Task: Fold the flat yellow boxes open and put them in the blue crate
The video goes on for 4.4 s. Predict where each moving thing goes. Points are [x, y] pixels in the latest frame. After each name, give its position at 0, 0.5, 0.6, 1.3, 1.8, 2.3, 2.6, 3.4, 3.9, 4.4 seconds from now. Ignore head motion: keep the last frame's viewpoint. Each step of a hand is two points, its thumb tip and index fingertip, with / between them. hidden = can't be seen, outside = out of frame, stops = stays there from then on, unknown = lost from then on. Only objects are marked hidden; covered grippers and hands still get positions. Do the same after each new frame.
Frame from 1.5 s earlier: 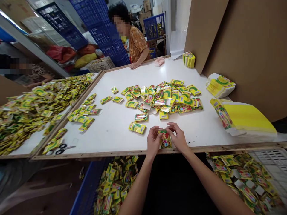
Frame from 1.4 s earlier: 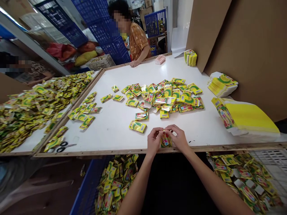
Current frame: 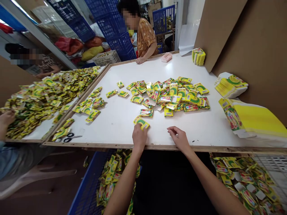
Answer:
small yellow printed box: [142, 124] [146, 125] [156, 130] [167, 135] [165, 136] [165, 137] [159, 137] hidden hidden hidden
small yellow printed box: [146, 113] [146, 113] [146, 113] [146, 113] [146, 113] [146, 113] [146, 113] [153, 117] [173, 134] [175, 134]
left hand: [146, 127]/[142, 124] [150, 130]/[146, 126] [154, 132]/[151, 129] [166, 131]/[164, 127] [165, 129]/[164, 127] [164, 132]/[164, 130] [154, 134]/[155, 132] [150, 116]/[149, 116] [173, 131]/[167, 125] [173, 130]/[171, 125]
right hand: [169, 131]/[166, 131] [166, 131]/[164, 130] [165, 131]/[165, 126] [170, 127]/[167, 125] [168, 128]/[167, 127] [168, 131]/[166, 131] [170, 132]/[167, 128] [171, 128]/[168, 125] [178, 130]/[176, 125] [179, 127]/[176, 124]

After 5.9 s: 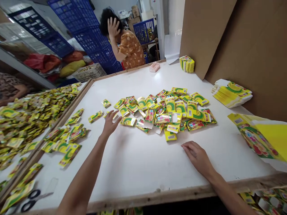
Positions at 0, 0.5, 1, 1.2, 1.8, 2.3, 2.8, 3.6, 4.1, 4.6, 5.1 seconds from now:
small yellow printed box: hidden hidden [171, 154] [177, 162] [177, 162] [180, 170] [187, 170] [188, 176] [187, 176] [188, 177] outside
small yellow printed box: hidden hidden [154, 149] [158, 154] stops
small yellow printed box: hidden hidden [140, 161] [141, 169] stops
small yellow printed box: hidden hidden [139, 135] [141, 142] stops
small yellow printed box: hidden hidden [143, 116] [143, 120] [145, 123] [140, 126] stops
left hand: [121, 116]/[119, 111] [130, 102]/[129, 99] [144, 124]/[145, 116] [146, 122]/[146, 117] [151, 122]/[153, 120] [182, 178]/[178, 162] [192, 176]/[181, 160] [186, 167]/[179, 157] [186, 166]/[184, 162] [188, 169]/[186, 163] outside/[136, 214]
right hand: [184, 147]/[182, 148] [183, 144]/[180, 144] [182, 145]/[182, 149] [187, 143]/[185, 145] [183, 155]/[182, 151] [188, 174]/[179, 170] [195, 171]/[195, 157] [190, 162]/[186, 157] [188, 165]/[186, 162] [191, 165]/[188, 164] [175, 164]/[161, 158]

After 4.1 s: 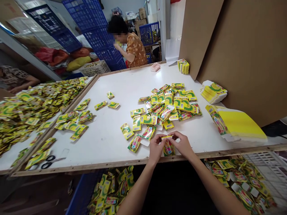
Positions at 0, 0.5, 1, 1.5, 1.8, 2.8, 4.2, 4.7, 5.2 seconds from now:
small yellow printed box: [168, 146] [168, 147] [126, 175] hidden hidden hidden hidden hidden hidden
small yellow printed box: [149, 132] [149, 132] [149, 132] [155, 143] [162, 138] [164, 148] [134, 162] hidden hidden
small yellow printed box: [135, 143] [135, 143] [135, 143] [135, 143] [135, 143] [135, 143] [135, 143] [139, 142] [159, 148]
left hand: [167, 138]/[166, 137] [168, 140]/[168, 137] [127, 165]/[128, 164] [158, 149]/[152, 140] [164, 145]/[160, 136] [162, 141]/[162, 139] [133, 152]/[136, 150] [143, 146]/[138, 137] [158, 146]/[153, 137]
right hand: [169, 138]/[168, 137] [171, 138]/[169, 138] [160, 140]/[150, 135] [152, 141]/[154, 130] [165, 137]/[162, 131] [164, 140]/[162, 140] [169, 138]/[168, 136] [163, 142]/[162, 142] [164, 143]/[163, 136]

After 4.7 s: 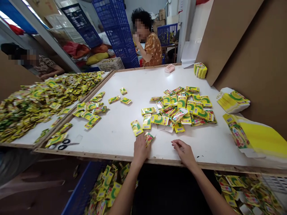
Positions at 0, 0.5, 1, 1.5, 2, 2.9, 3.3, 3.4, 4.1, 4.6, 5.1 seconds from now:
small yellow printed box: [148, 139] [168, 149] [168, 149] [169, 149] [156, 152] hidden hidden hidden hidden hidden hidden
small yellow printed box: [136, 128] [136, 128] [136, 128] [136, 128] [136, 128] [153, 138] [169, 148] [169, 149] [167, 149] [166, 150] hidden
left hand: [151, 144]/[147, 134] [168, 146]/[164, 136] [167, 143]/[166, 136] [169, 140]/[168, 140] [153, 146]/[155, 144] [149, 139]/[151, 139] [169, 145]/[166, 137] [169, 146]/[167, 140] [167, 140]/[167, 138] [164, 143]/[164, 140] [127, 158]/[128, 154]
right hand: [173, 143]/[171, 143] [175, 144]/[174, 138] [172, 141]/[170, 137] [171, 140]/[170, 140] [176, 144]/[174, 139] [169, 142]/[169, 137] [172, 145]/[171, 138] [172, 144]/[169, 141] [170, 140]/[169, 139] [172, 140]/[170, 139] [174, 125]/[173, 122]

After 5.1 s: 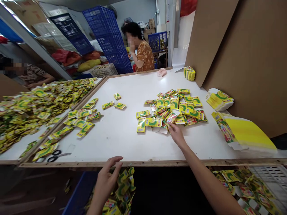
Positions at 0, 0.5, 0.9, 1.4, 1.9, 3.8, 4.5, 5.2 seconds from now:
small yellow printed box: [171, 118] [163, 143] [167, 150] [165, 150] [165, 151] hidden hidden hidden
small yellow printed box: hidden hidden hidden hidden [105, 139] hidden [163, 147] [164, 150]
left hand: [123, 163]/[123, 160] [162, 142]/[156, 133] [165, 148]/[161, 139] [165, 147]/[161, 138] [163, 145]/[163, 143] unknown
right hand: [168, 127]/[167, 124] [168, 147]/[170, 141] [170, 144]/[169, 139] [169, 141]/[167, 136] [168, 143]/[168, 143] [168, 144]/[166, 143] [162, 142]/[166, 134] [167, 140]/[166, 137]

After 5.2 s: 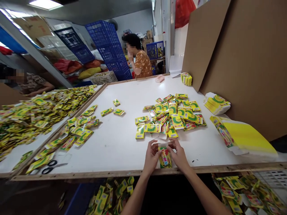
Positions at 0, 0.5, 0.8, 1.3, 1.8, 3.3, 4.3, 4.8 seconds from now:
small yellow printed box: [173, 133] [173, 133] [173, 133] [173, 133] [173, 133] [162, 158] [162, 158] hidden
left hand: [164, 150]/[161, 144] [164, 147]/[163, 146] [164, 150]/[164, 149] [163, 152]/[162, 148] [122, 169]/[122, 162] [161, 151]/[159, 148] [160, 151]/[161, 150] [125, 167]/[122, 159]
right hand: [168, 146]/[166, 143] [166, 146]/[165, 145] [167, 148]/[166, 149] [168, 149]/[166, 148] [166, 139]/[164, 137] [165, 148]/[163, 148] [164, 149]/[163, 150] [158, 134]/[156, 132]

